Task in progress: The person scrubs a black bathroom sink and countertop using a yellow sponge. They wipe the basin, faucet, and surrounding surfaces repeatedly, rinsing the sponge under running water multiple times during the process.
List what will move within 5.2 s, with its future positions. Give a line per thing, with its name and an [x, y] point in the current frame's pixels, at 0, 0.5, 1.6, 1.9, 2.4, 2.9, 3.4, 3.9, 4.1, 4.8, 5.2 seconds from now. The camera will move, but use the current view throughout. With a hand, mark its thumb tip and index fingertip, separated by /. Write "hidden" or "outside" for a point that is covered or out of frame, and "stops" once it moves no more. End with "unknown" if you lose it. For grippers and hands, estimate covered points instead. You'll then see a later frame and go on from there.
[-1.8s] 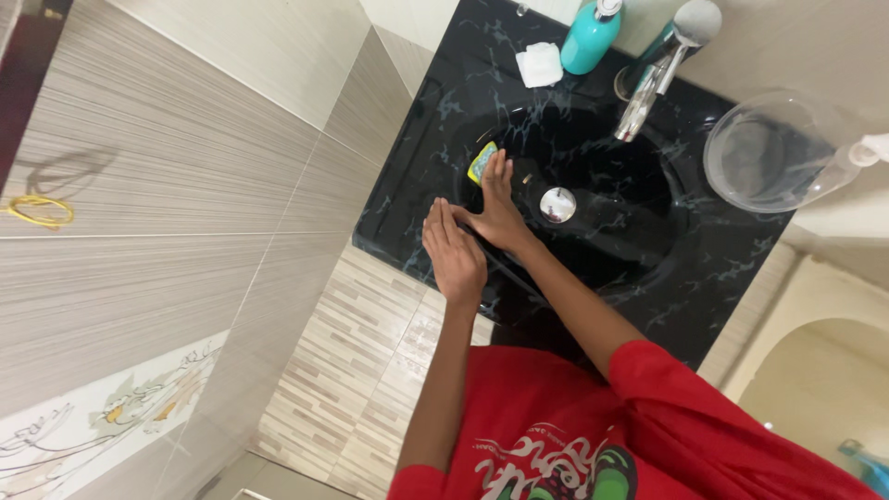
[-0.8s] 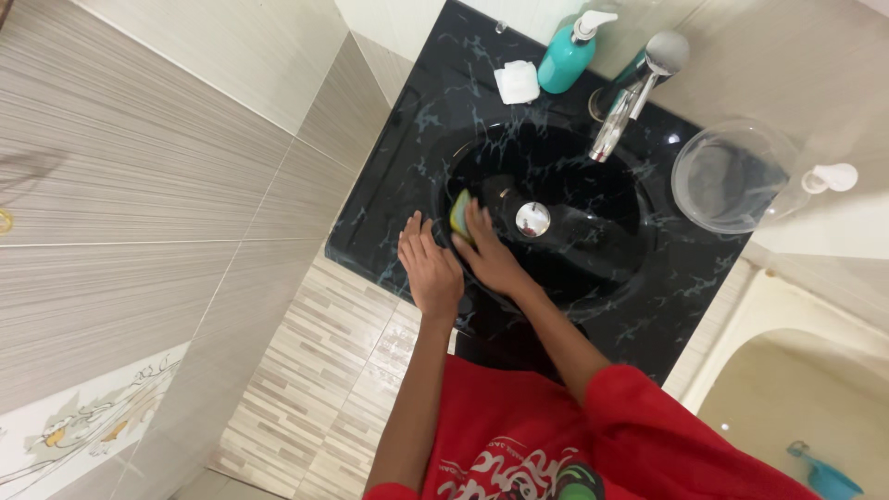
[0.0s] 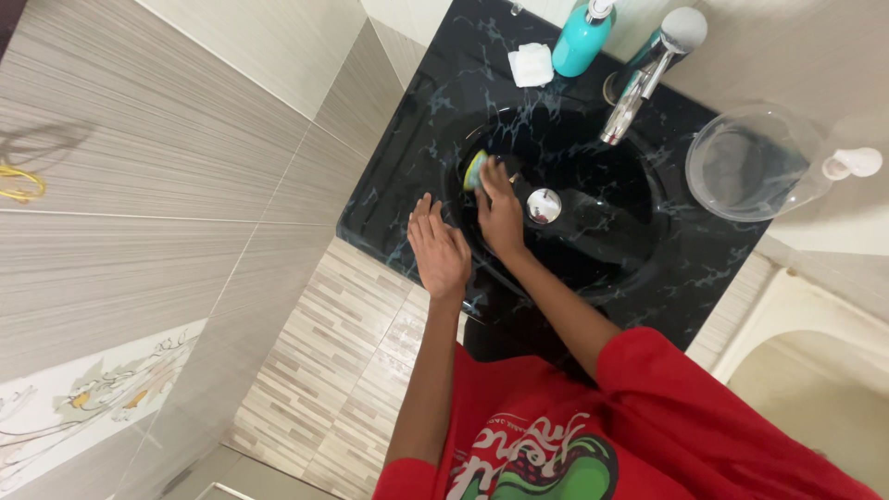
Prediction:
yellow and green sponge: [476, 171] [558, 272] [529, 264] [491, 145] [574, 275] [567, 161] [609, 286] [627, 205] [555, 157] [516, 248] [601, 174]
left hand: [448, 226]/[438, 200] [457, 223]/[439, 203] [451, 221]/[439, 203] [451, 225]/[440, 203] [452, 225]/[444, 204] [450, 228]/[441, 205] [594, 299]/[582, 268] [648, 224]/[608, 198] [595, 165]/[547, 159] [526, 257]/[504, 229] [636, 184]/[595, 163]
right hand: [478, 191]/[480, 164] [567, 277]/[560, 268] [537, 269]/[535, 262] [493, 154]/[494, 149] [586, 283]/[587, 270] [582, 169]/[576, 160] [601, 314]/[598, 287] [672, 334]/[688, 315] [674, 336]/[690, 317] [683, 323]/[700, 304] [686, 324]/[702, 306]

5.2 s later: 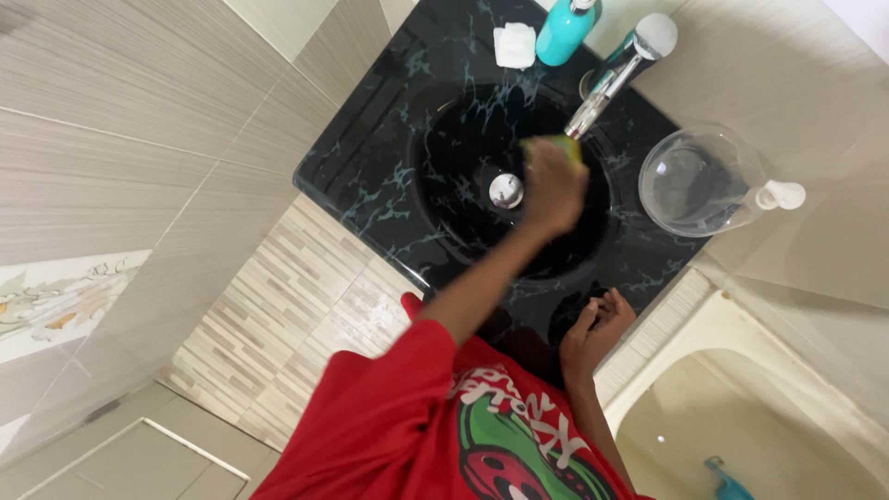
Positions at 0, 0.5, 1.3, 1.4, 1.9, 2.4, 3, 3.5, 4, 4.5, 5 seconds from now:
yellow and green sponge: [554, 150] [446, 147] [490, 160] [472, 165] [513, 245] [486, 253] hidden hidden hidden hidden [488, 236]
left hand: [584, 166]/[551, 138] [467, 172]/[456, 132] [495, 191]/[480, 169] [485, 202]/[460, 184] [522, 268]/[518, 258] [465, 242]/[465, 232] [465, 250]/[463, 232] [466, 252]/[465, 232] [469, 253]/[469, 234] [470, 254]/[471, 235] [454, 224]/[453, 215]
right hand: [594, 303]/[611, 289] [595, 301]/[615, 286] [595, 301]/[613, 285] [595, 300]/[613, 284] [519, 272]/[529, 254] [478, 261]/[480, 233] [485, 239]/[487, 223] [478, 229]/[480, 219] [480, 230]/[482, 221] [479, 235]/[481, 225] [488, 249]/[500, 229]

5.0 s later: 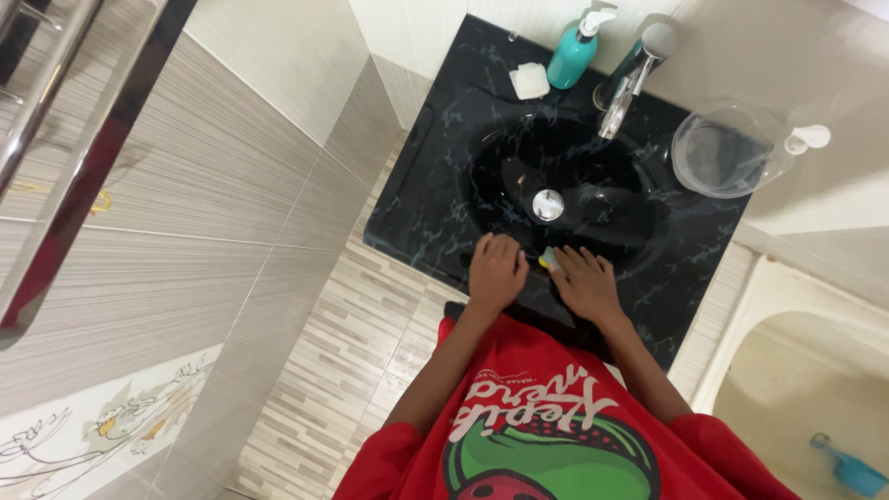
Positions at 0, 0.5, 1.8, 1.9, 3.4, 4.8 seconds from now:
yellow and green sponge: [550, 258] [479, 210] [489, 210] [480, 189] [490, 214] [570, 260]
left hand: [522, 255]/[518, 248] [482, 236]/[472, 215] [471, 234]/[471, 212] [470, 234]/[472, 212] [480, 232]/[476, 215] [478, 235]/[478, 223]
right hand: [555, 270]/[558, 249] [488, 216]/[482, 203] [506, 215]/[497, 206] [490, 191]/[483, 184] [501, 216]/[493, 212] [586, 261]/[574, 256]

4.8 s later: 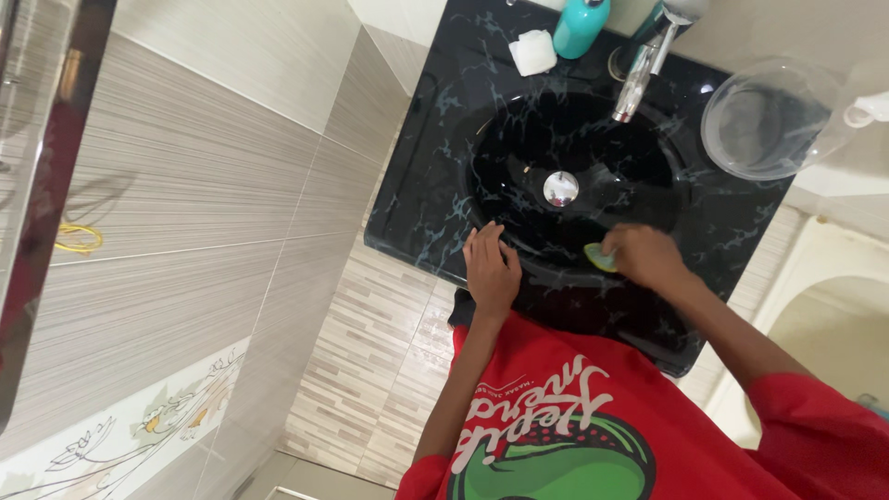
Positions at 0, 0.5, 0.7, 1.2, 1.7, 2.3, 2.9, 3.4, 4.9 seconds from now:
yellow and green sponge: [601, 256] [522, 243] [599, 250] [506, 230] [496, 164] [521, 244] [550, 260] [557, 264] [521, 229]
left hand: [500, 240]/[500, 227] [504, 243]/[502, 230] [503, 243]/[500, 230] [504, 244]/[499, 229] [502, 245]/[493, 227] [502, 247]/[491, 226] [501, 247]/[495, 229] [489, 251]/[500, 231] [482, 237]/[479, 221]
right hand: [620, 257]/[606, 251] [531, 253]/[530, 243] [607, 261]/[611, 251] [518, 240]/[506, 224] [494, 190]/[499, 157] [523, 262]/[516, 231] [546, 278]/[545, 246] [552, 297]/[553, 247] [530, 245]/[531, 222]

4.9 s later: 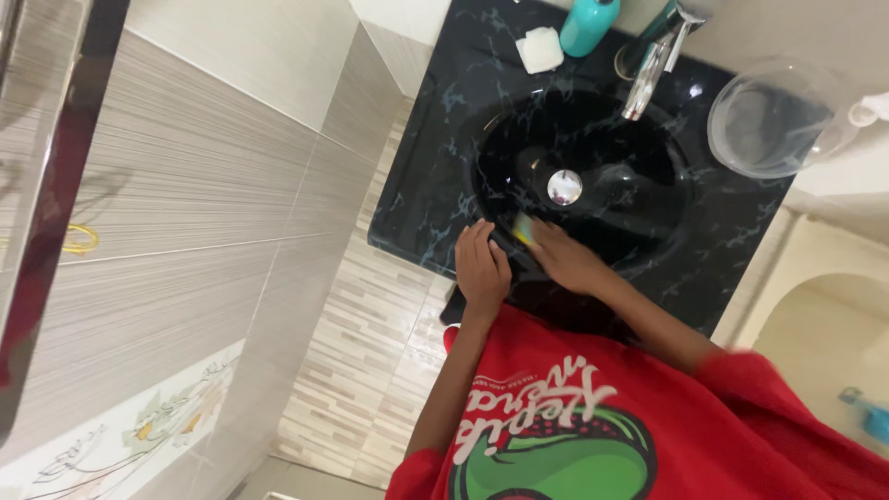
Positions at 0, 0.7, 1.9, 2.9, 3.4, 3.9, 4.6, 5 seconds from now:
yellow and green sponge: [526, 231] [501, 148] [604, 267] [674, 237] [626, 135] [617, 141] [666, 172] [611, 134]
left hand: [491, 240]/[489, 223] [490, 240]/[490, 224] [639, 283]/[616, 250] [709, 259]/[673, 221] [674, 137]/[616, 129] [651, 142]/[601, 133] [694, 182]/[665, 157] [663, 133]/[606, 127]
right hand: [536, 247]/[536, 224] [493, 174]/[511, 142] [641, 294]/[641, 262] [726, 313]/[713, 293] [723, 307]/[711, 289] [716, 304]/[707, 284] [723, 302]/[715, 282] [721, 305]/[715, 286]

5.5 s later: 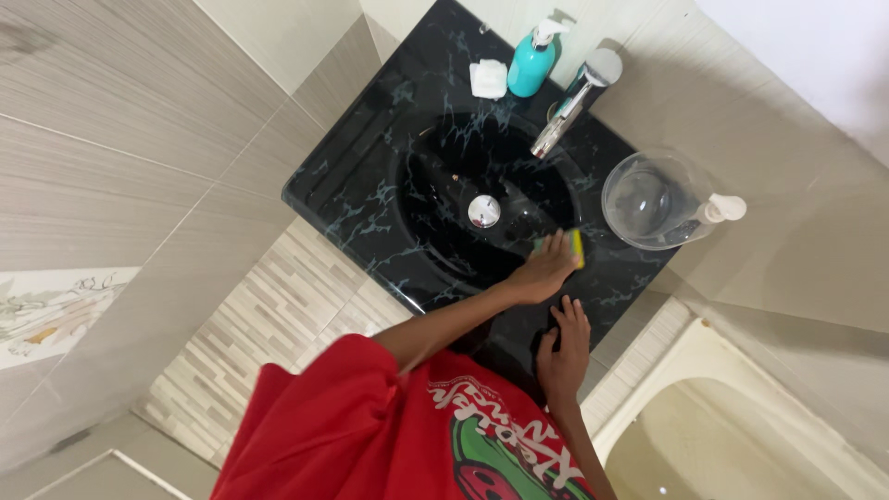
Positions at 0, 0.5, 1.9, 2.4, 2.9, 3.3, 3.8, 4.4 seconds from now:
yellow and green sponge: [563, 250] [537, 150] [586, 233] [447, 256] [527, 283] [482, 262] [495, 271] [428, 243]
left hand: [575, 261]/[561, 234] [561, 167]/[547, 143] [600, 240]/[574, 202] [461, 255]/[452, 233] [522, 280]/[529, 249] [444, 231]/[438, 222] [412, 221]/[410, 203] [366, 172]/[357, 145]
right hand: [556, 329]/[554, 309] [552, 328]/[551, 309] [573, 331]/[592, 314] [527, 287]/[539, 262] [552, 271]/[557, 253] [480, 262]/[480, 241] [497, 279]/[487, 250] [433, 254]/[431, 220]

